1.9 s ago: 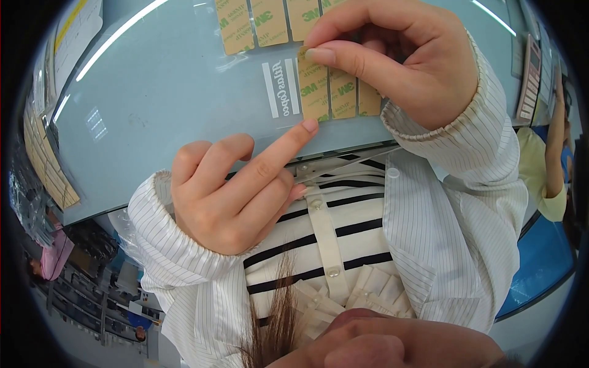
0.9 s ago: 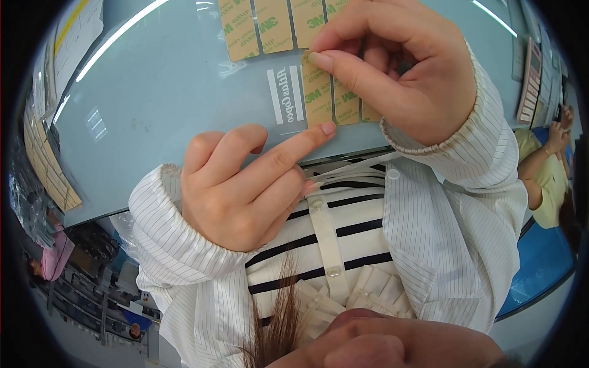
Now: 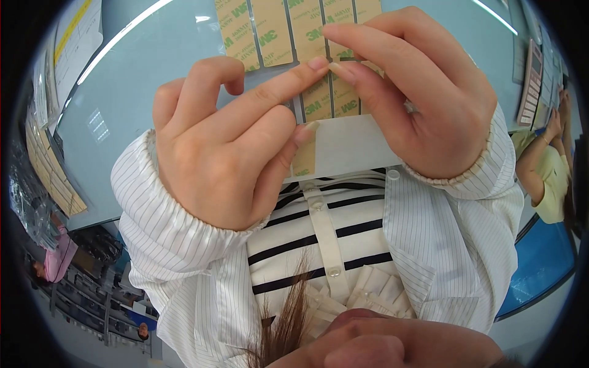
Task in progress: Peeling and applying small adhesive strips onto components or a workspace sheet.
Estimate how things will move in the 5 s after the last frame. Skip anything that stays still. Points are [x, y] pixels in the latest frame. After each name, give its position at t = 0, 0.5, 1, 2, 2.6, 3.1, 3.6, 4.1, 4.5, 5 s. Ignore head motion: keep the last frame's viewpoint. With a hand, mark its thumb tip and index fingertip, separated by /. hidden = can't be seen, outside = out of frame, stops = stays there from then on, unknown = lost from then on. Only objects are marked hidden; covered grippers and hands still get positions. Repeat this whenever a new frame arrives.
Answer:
white backing liner with tan adhesive strips: [339, 145] [323, 200] [327, 211] [323, 181] [326, 174] [327, 174] [326, 176] [323, 172] stops
tan 3M adhesive strip: [305, 154] [307, 202] [307, 214] [324, 173] [295, 100] [291, 107] [284, 117] [291, 104] [290, 103] [288, 108]
left hand: [274, 132]/[260, 136] [276, 202]/[257, 192] [288, 223]/[279, 215] [267, 185]/[250, 189] [279, 197]/[257, 198] [282, 198]/[257, 201] [283, 200]/[255, 202] [281, 188]/[251, 198] [280, 188]/[249, 197] [260, 158]/[228, 176]
right hand: [352, 86]/[337, 66] [352, 184]/[340, 182] [336, 179]/[322, 172] [356, 161]/[336, 121] [302, 57]/[298, 55] unknown

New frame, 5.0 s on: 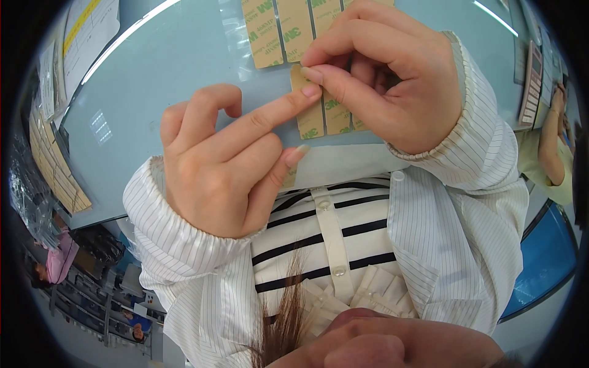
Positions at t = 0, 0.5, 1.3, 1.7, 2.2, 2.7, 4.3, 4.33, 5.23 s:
clear label sheet covered with tan adhesive strips: [311, 35] [311, 35] [304, 27] [101, 115] [54, 155] [49, 169] stops
white backing liner with tan adhesive strips: [336, 164] [341, 145] [332, 155] [375, 105] [403, 28] outside outside stops
tan 3M adhesive strip: [337, 107] [337, 107] [315, 103] hidden hidden hidden hidden hidden hidden
tan 3M adhesive strip: [307, 103] [305, 89] [283, 100] hidden hidden hidden hidden hidden hidden
clear sheet with white Atlas Copco logos: hidden hidden hidden hidden hidden hidden [346, 46] [344, 51] [335, 102]
transparent protective film: hidden hidden hidden hidden hidden hidden [318, 40] [318, 44] [329, 78]
tan 3M adhesive strip: hidden hidden [311, 159] [359, 104] [389, 10] outside outside stops
left hand: [277, 152]/[245, 169] [277, 124]/[249, 145] [241, 101]/[226, 43] [69, 170]/[48, 157] [44, 176]/[34, 180] unknown
right hand: [332, 70]/[330, 62] [347, 90]/[341, 49] [363, 137]/[368, 135] [408, 93]/[416, 90] [430, 26]/[436, 18] unknown

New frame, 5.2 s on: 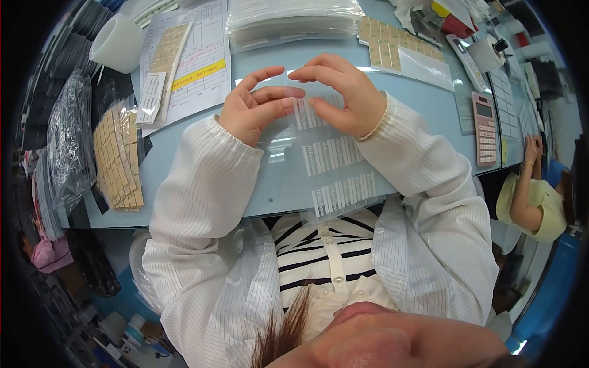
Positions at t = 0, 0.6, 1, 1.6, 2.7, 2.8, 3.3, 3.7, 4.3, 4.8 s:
clear sheet with white Atlas Copco logos: [332, 155] [328, 163] [329, 173] [324, 171] [331, 168] [330, 169] [327, 174] [332, 180] [316, 153] [324, 142]
transparent protective film: [332, 155] [326, 164] [326, 174] [320, 167] [328, 170] [326, 171] [324, 176] [329, 182] [317, 151] [321, 146]
left hand: [290, 100]/[279, 72] [282, 98]/[276, 73] [280, 98]/[278, 81] [280, 91]/[293, 85] [267, 88]/[294, 97] [265, 88]/[296, 95] [269, 94]/[306, 100] [280, 100]/[293, 108] [272, 79]/[265, 84] [280, 79]/[271, 82]
right hand: [318, 99]/[295, 77] [307, 102]/[296, 90] [306, 120]/[305, 119] [317, 112]/[310, 102] [303, 108]/[286, 82] [304, 110]/[283, 83] [304, 115]/[278, 94] [304, 114]/[295, 102] [325, 120]/[334, 121] [362, 144]/[363, 146]

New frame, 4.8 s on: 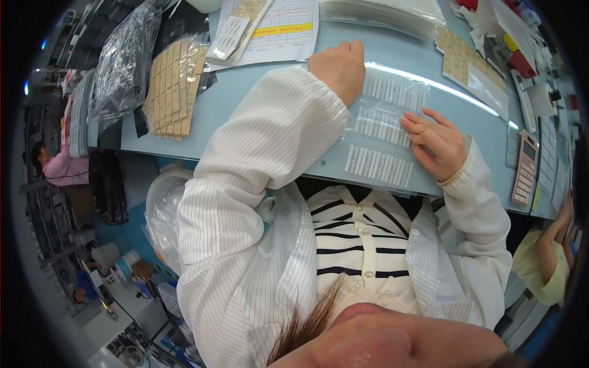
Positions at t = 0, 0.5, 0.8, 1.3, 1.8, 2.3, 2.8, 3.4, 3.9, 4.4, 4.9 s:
clear sheet with white Atlas Copco logos: [384, 128] [380, 126] [381, 116] [382, 95] [390, 83] [410, 101] [410, 101] [410, 101] [402, 96] [380, 118] [383, 117]
transparent protective film: [381, 131] [385, 148] [403, 185] [410, 233] [401, 220] [382, 180] [158, 191] hidden hidden hidden hidden
left hand: [357, 59]/[348, 59] [345, 58]/[340, 55] [343, 53]/[334, 50] [340, 41]/[325, 42] [352, 34]/[346, 26] [351, 166]/[367, 149] [160, 179]/[163, 173] [149, 147]/[148, 138] [358, 140]/[366, 71] [327, 175]/[339, 85] [354, 135]/[343, 48]
right hand: [417, 141]/[419, 142] [417, 197]/[418, 198] [420, 227]/[422, 230] [434, 262]/[439, 262] [437, 210]/[442, 205] [415, 172]/[420, 163] [354, 272]/[347, 268] [407, 250]/[412, 245] [459, 155]/[464, 144] [470, 94]/[476, 73] [472, 112]/[487, 85]

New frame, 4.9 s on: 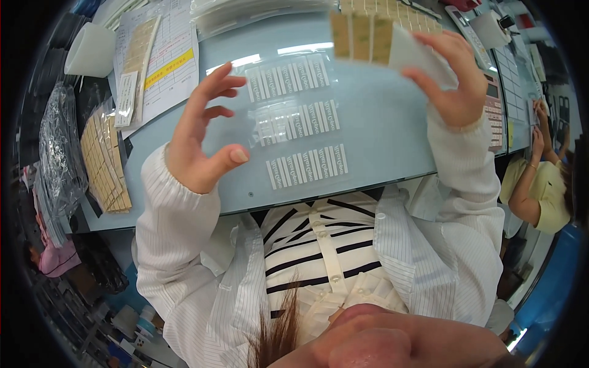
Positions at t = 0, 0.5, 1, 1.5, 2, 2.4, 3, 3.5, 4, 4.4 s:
white backing liner with tan adhesive strips: [394, 48] [354, 109] [348, 126] [349, 128] [346, 132] [339, 140] [338, 118] [335, 114] [348, 111] [349, 112]
tan 3M adhesive strip: [381, 40] [336, 117] [334, 122] [336, 135] [337, 149] [338, 160] [326, 119] [331, 122] [333, 122] [336, 113]
left hand: [258, 168]/[227, 64] [306, 126]/[301, 123] [302, 148]/[313, 134] [299, 156]/[316, 134] [305, 170]/[316, 145] [295, 165]/[317, 152] [311, 158]/[309, 144] [303, 126]/[296, 150] [311, 141]/[291, 162] [311, 135]/[314, 143]
right hand: [407, 74]/[417, 37] [426, 119]/[425, 68] [361, 127]/[355, 124] [356, 131]/[353, 136] [350, 130]/[347, 130] [336, 140]/[335, 140] [340, 135]/[327, 108] [349, 130]/[340, 111] [397, 65]/[387, 50] [352, 128]/[338, 98]

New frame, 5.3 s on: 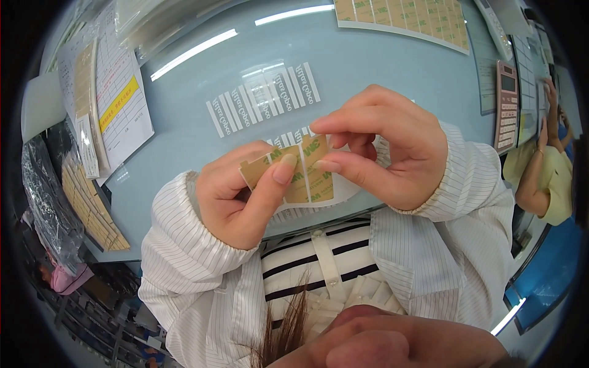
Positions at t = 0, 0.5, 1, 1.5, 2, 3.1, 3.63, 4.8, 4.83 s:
white backing liner with tan adhesive strips: [339, 171] [330, 157] [332, 160] [345, 167] [352, 145] [363, 182] [358, 179] stops
tan 3M adhesive strip: [318, 168] [320, 179] [341, 215] [338, 230] [343, 251] [395, 133] [310, 87] stops
left hand: [285, 165]/[286, 187] [285, 154]/[292, 179] [289, 159]/[273, 192] [293, 171]/[270, 200] [291, 173]/[273, 199] [305, 190]/[285, 202] [298, 190]/[283, 187] [283, 194]/[274, 192] [283, 194]/[274, 192]
right hand: [334, 165]/[315, 131] [341, 165]/[332, 154] [367, 223]/[367, 227] [359, 245]/[350, 259] [362, 265]/[352, 278] [414, 138]/[413, 121] [314, 69]/[304, 58] [323, 79]/[306, 62] [323, 80]/[306, 62]

